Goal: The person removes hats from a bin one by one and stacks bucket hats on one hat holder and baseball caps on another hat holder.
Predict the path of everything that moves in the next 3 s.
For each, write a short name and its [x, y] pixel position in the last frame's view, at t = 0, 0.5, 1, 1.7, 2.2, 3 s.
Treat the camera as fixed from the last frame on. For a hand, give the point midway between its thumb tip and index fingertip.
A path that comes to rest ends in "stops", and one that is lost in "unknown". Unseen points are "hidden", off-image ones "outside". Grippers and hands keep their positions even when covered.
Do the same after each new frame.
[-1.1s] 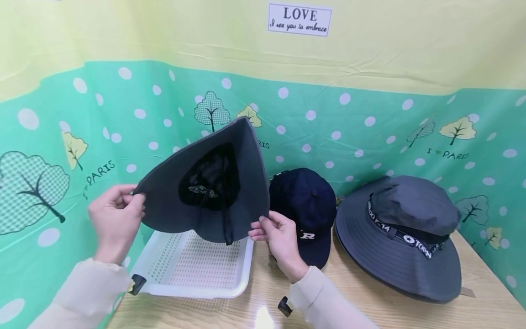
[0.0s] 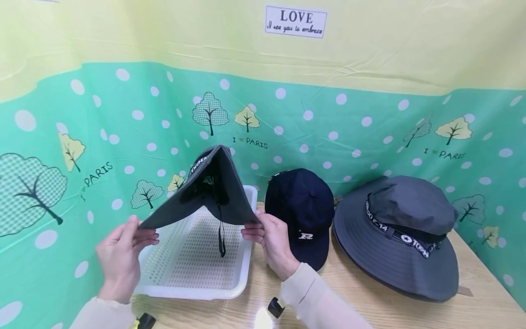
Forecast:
dark gray bucket hat with lettered band: [205, 187] [201, 200] [199, 222] [203, 223] [213, 223] [264, 218]
left hand: [137, 221] [138, 233] [134, 232] [141, 225] [148, 223] [190, 204]
right hand: [250, 217] [250, 224] [255, 216] [260, 205] [277, 200] [330, 199]

